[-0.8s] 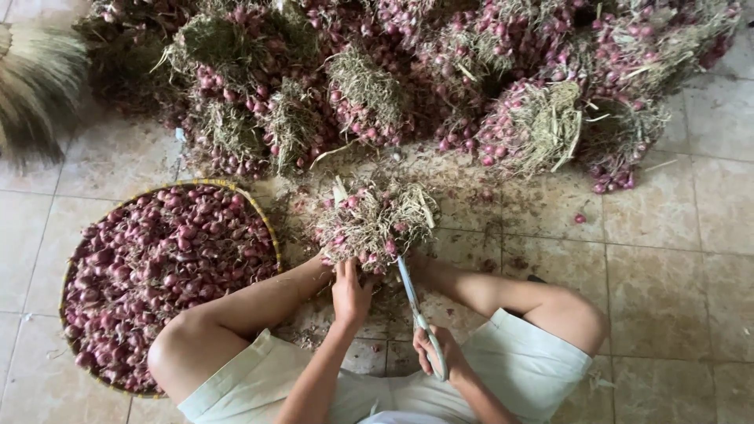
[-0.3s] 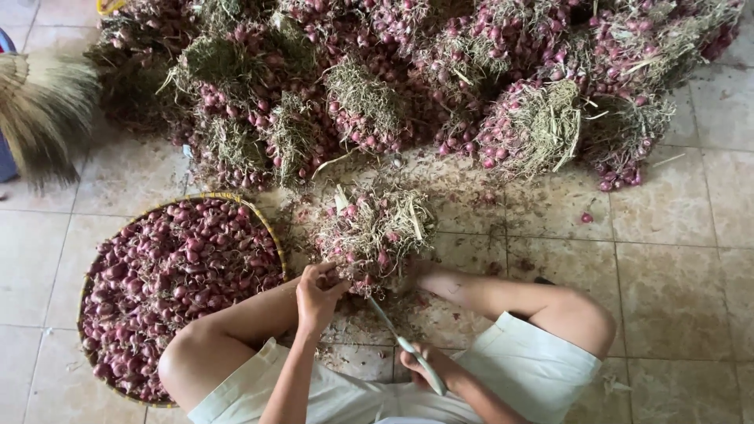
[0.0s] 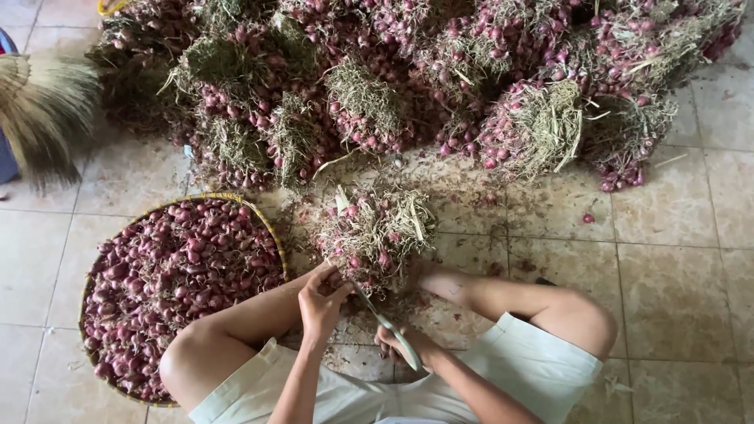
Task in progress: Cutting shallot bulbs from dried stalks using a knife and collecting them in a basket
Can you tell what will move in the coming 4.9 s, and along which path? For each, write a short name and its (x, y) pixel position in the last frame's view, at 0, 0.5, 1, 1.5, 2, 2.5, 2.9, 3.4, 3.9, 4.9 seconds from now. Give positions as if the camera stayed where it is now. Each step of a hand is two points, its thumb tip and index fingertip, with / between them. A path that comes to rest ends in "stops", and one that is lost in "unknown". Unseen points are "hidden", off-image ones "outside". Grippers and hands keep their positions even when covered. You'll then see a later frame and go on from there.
scissors with pale green handles: (386, 323) (382, 312) (385, 309) (419, 316) (403, 322) (404, 319) (403, 317) (382, 284) (382, 313) (402, 339)
handful of purple shallot bulbs: (331, 283) (332, 289) (316, 301) (324, 281) (331, 261) (339, 259) (338, 253) (333, 258) (323, 261) (264, 290)
left hand: (351, 286)/(335, 267) (346, 289)/(339, 272) (325, 295)/(325, 284) (371, 273)/(356, 251) (346, 265)/(341, 255) (358, 258)/(351, 253) (352, 258)/(345, 240) (350, 260)/(342, 248) (335, 253)/(326, 248) (263, 279)/(254, 279)
right hand: (377, 331)/(381, 345) (383, 318)/(382, 327) (383, 320)/(389, 335) (421, 326)/(418, 346) (404, 334)/(402, 351) (402, 326)/(401, 348) (401, 327)/(397, 348) (380, 290)/(380, 311) (382, 321)/(376, 342) (389, 338)/(388, 332)

